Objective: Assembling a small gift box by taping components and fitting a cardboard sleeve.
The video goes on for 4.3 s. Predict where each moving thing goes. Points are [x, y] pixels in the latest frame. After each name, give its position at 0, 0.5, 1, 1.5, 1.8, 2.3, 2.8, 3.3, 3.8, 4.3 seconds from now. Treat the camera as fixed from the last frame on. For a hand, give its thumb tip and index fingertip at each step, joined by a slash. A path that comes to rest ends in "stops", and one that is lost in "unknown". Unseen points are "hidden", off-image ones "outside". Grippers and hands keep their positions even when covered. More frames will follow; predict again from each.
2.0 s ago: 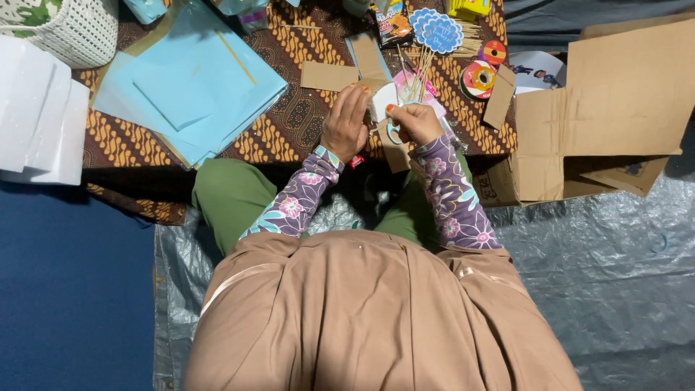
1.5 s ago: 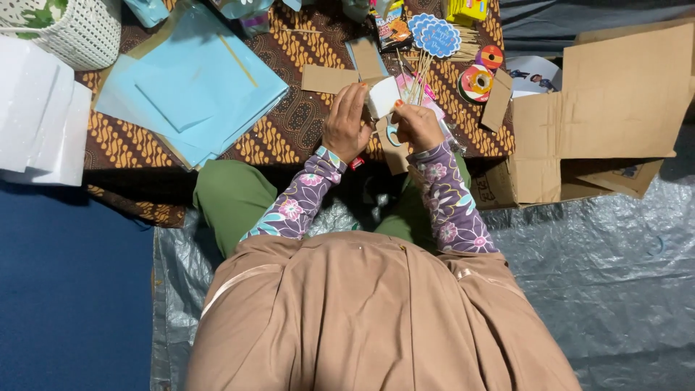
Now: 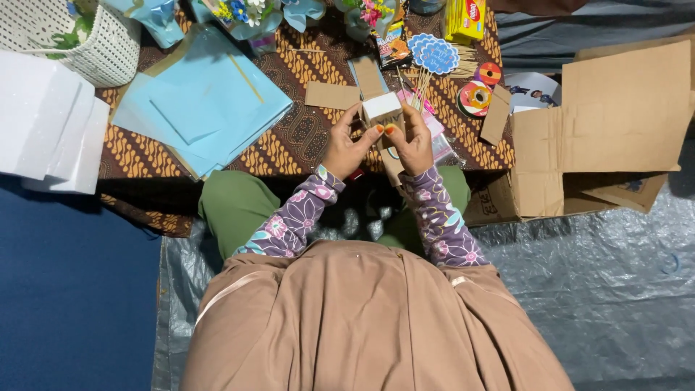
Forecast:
white foam block with cardboard sleeve: [382, 112] [389, 125] [387, 137] [386, 135] [389, 136] [396, 130] [399, 126] [392, 128] [387, 139] [385, 137]
left hand: [382, 131]/[367, 104] [386, 139]/[370, 106] [379, 151]/[376, 114] [379, 149]/[374, 115] [370, 144]/[375, 118] [379, 146]/[377, 129] [390, 148]/[383, 121] [392, 144]/[389, 121] [387, 154]/[383, 124] [382, 142]/[379, 128]
right hand: [385, 131]/[395, 104] [388, 145]/[406, 112] [371, 162]/[401, 122] [373, 152]/[403, 117] [372, 152]/[404, 119] [380, 143]/[410, 117] [392, 137]/[415, 113] [397, 134]/[405, 118] [400, 145]/[400, 133] [395, 145]/[395, 134]

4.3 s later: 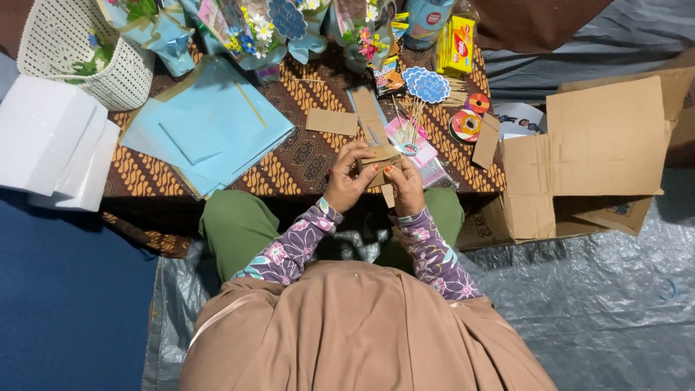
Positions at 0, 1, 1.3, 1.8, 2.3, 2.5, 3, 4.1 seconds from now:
white foam block with cardboard sleeve: [380, 163] [373, 170] [371, 173] [375, 173] [371, 176] [368, 176] [319, 156] [319, 161]
scissors with light blue handles: [397, 150] [397, 150] [397, 150] [397, 150] [397, 150] [397, 150] [397, 150] [381, 146]
left hand: [376, 166]/[374, 154] [375, 171]/[370, 159] [374, 170]/[368, 158] [383, 181]/[374, 156] [373, 171]/[369, 159] [369, 168]/[368, 160] [316, 148]/[317, 141] [318, 152]/[319, 144]
right hand: [389, 170]/[390, 161] [376, 179]/[389, 157] [375, 176]/[389, 144] [385, 170]/[388, 157] [377, 173]/[382, 162] [376, 172]/[381, 160] [407, 167]/[407, 159] [392, 167]/[408, 154]

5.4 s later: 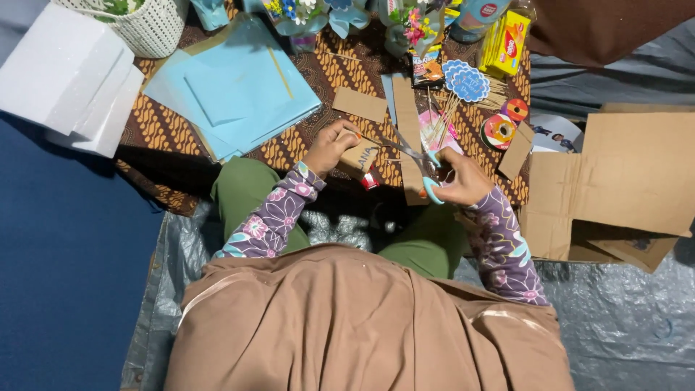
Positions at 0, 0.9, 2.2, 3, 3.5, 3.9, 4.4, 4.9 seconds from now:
white foam block with cardboard sleeve: [358, 155] [364, 162] [370, 165] [363, 157] [366, 152] [367, 153] [387, 158] [395, 172]
scissors with light blue handles: [415, 159] [409, 168] [414, 173] [396, 149] [407, 151] stops
left hand: [361, 143]/[364, 134] [361, 142]/[367, 141] [361, 130]/[372, 145] [360, 135]/[363, 135] [354, 136]/[360, 129] [368, 143]/[364, 135] [362, 154]/[373, 149] [378, 179]/[373, 139]
right hand: [426, 189]/[436, 164] [429, 197]/[435, 178] [428, 196]/[436, 184] [404, 167]/[414, 153] [383, 150]/[379, 133] [388, 154]/[388, 140] [389, 163]/[403, 142] [398, 177]/[406, 134]

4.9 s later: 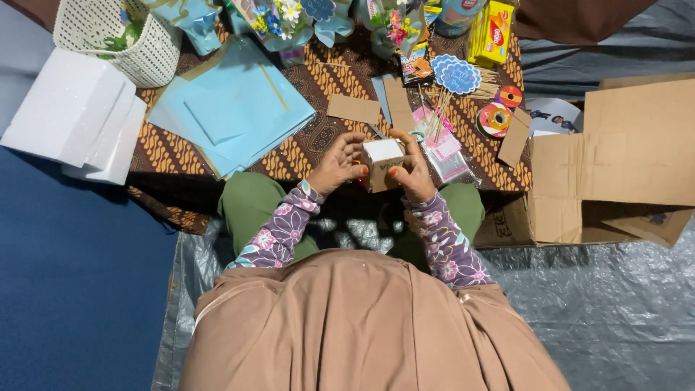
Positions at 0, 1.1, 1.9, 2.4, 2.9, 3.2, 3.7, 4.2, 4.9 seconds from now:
white foam block with cardboard sleeve: [384, 163] [376, 170] [371, 171] [359, 157] [366, 162] [370, 173] [370, 172] [372, 170] [370, 177]
left hand: [370, 172]/[362, 133] [391, 191]/[381, 145] [390, 198]/[380, 153] [380, 169]/[362, 142] [375, 172]/[343, 129] [371, 175]/[375, 162] [364, 167]/[368, 163] [370, 174]/[370, 166] [370, 178]/[367, 173]
right hand: [387, 167]/[392, 124] [392, 172]/[399, 158] [390, 177]/[380, 165] [384, 192]/[377, 160] [378, 172]/[380, 156] [379, 175]/[378, 162] [378, 175]/[377, 160] [382, 171]/[378, 161] [378, 176]/[376, 165]

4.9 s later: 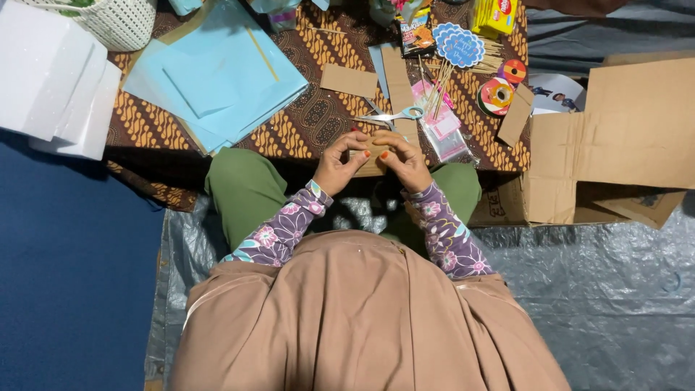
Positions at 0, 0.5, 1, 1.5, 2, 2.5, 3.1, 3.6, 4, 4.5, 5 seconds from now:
white foam block with cardboard sleeve: [369, 155] [341, 180] [322, 143] [367, 120] [379, 120] [380, 128] [384, 130] [387, 139] [403, 139] stops
left hand: [369, 156]/[366, 150] [339, 176]/[337, 173] [319, 140]/[315, 138] [355, 109]/[353, 106] [375, 112]/[373, 106] [379, 120]/[377, 115] [380, 123]/[380, 121] [388, 134]/[386, 129] [403, 149]/[401, 146] [405, 150]/[401, 142] [406, 147]/[411, 137]
right hand: [378, 154]/[376, 142] [401, 168]/[392, 175] [365, 166]/[375, 147] [373, 142]/[374, 137] [372, 151]/[378, 151] [407, 166]/[408, 173] [388, 176]/[397, 189] [397, 196]/[403, 201] [439, 161]/[429, 159] [427, 156]/[420, 157] [421, 163]/[415, 163]

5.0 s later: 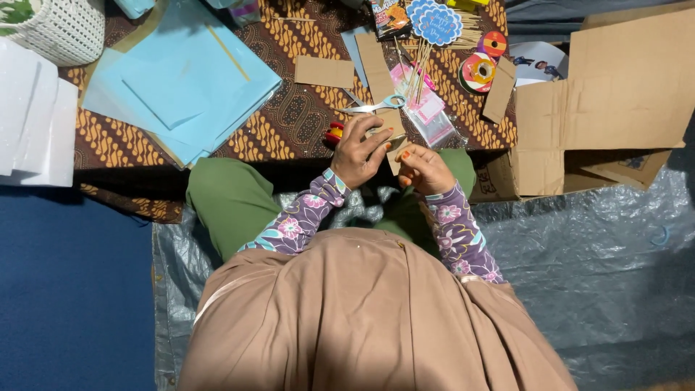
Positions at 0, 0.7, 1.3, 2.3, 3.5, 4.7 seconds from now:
white foam block with cardboard sleeve: [386, 128] [386, 125] [387, 121] [386, 119] [371, 143] [373, 146]
left hand: [388, 141]/[392, 130] [388, 134]/[390, 125] [390, 133]/[390, 123] [389, 123]/[383, 113] [374, 134]/[371, 126] [370, 138]/[373, 124]
right hand: [406, 155]/[400, 156] [396, 149]/[397, 152] [390, 141]/[393, 150] [393, 138]/[396, 142] [372, 167]/[385, 116] [366, 169]/[386, 126]

